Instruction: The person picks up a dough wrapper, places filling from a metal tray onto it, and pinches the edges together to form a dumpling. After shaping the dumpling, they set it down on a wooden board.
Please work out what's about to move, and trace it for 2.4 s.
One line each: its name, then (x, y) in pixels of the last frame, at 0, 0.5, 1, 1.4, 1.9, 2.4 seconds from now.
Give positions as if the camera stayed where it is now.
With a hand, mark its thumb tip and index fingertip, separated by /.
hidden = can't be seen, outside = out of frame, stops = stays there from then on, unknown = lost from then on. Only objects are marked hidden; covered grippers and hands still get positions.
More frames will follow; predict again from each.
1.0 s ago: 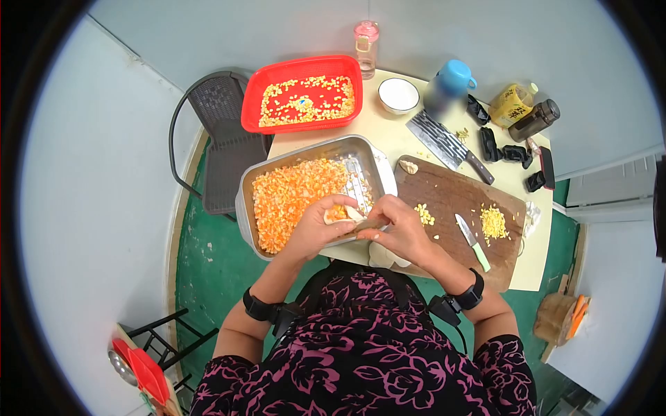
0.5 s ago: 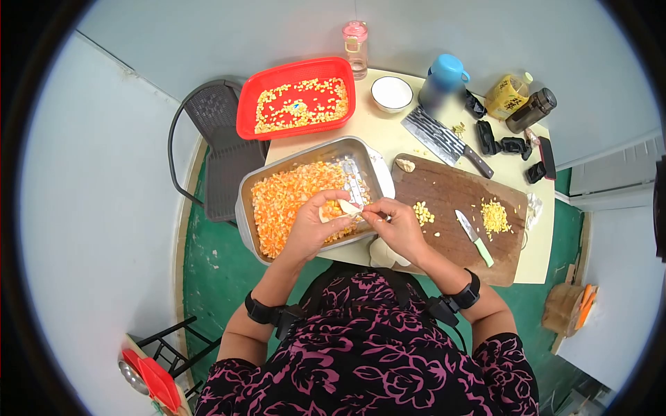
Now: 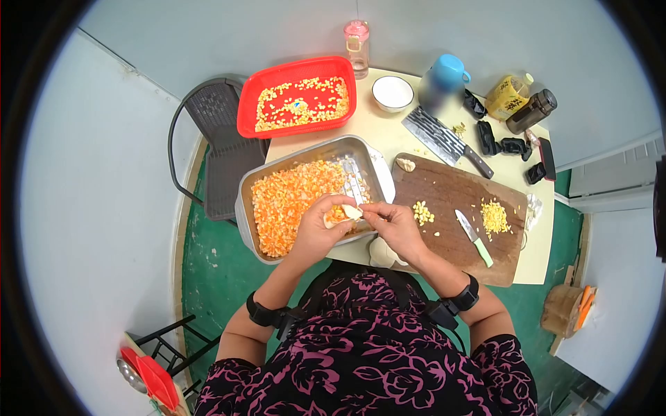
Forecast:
filled dough dumpling wrapper: (344, 214) (347, 215) (349, 220) (350, 225) stops
left hand: (351, 223)/(353, 203) (351, 225)/(355, 207) (351, 226)/(358, 211) (355, 230)/(359, 216) stops
right hand: (365, 215)/(361, 209) (364, 211)/(361, 211) (367, 213)/(364, 214) (366, 217)/(365, 216) (367, 226)/(366, 222) (370, 235)/(365, 226)

